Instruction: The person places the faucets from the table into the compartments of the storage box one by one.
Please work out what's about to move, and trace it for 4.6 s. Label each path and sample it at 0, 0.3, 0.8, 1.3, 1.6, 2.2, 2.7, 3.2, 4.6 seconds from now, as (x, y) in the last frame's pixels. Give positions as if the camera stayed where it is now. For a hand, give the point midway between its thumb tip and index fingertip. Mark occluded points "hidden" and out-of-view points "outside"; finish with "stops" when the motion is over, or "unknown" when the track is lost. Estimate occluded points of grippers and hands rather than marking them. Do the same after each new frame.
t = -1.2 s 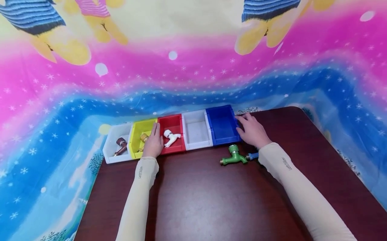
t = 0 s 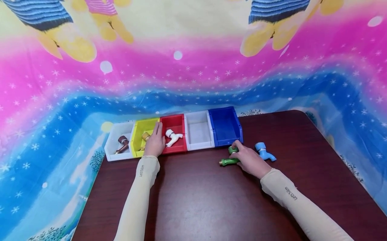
green faucet: (233, 159) (228, 153) (216, 136) (202, 132) (199, 131) (195, 132) (195, 133) stops
right hand: (235, 163) (231, 156) (221, 138) (206, 130) (203, 130) (199, 132) (198, 133) stops

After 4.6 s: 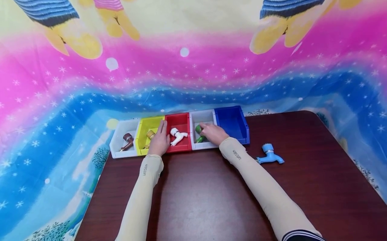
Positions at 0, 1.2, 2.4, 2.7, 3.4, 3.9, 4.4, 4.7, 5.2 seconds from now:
light blue faucet: (270, 156) (270, 156) (270, 156) (270, 156) (265, 159) (265, 158) (264, 149) (257, 137) (236, 123)
right hand: (204, 135) (205, 137) (204, 136) (209, 132) (264, 144) (266, 149) (263, 139) (257, 124) (235, 113)

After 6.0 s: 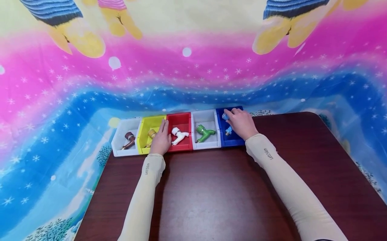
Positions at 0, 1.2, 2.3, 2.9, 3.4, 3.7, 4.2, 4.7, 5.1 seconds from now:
light blue faucet: (229, 125) (227, 131) stops
right hand: (227, 115) (225, 122) (225, 123) (225, 123) (226, 124) stops

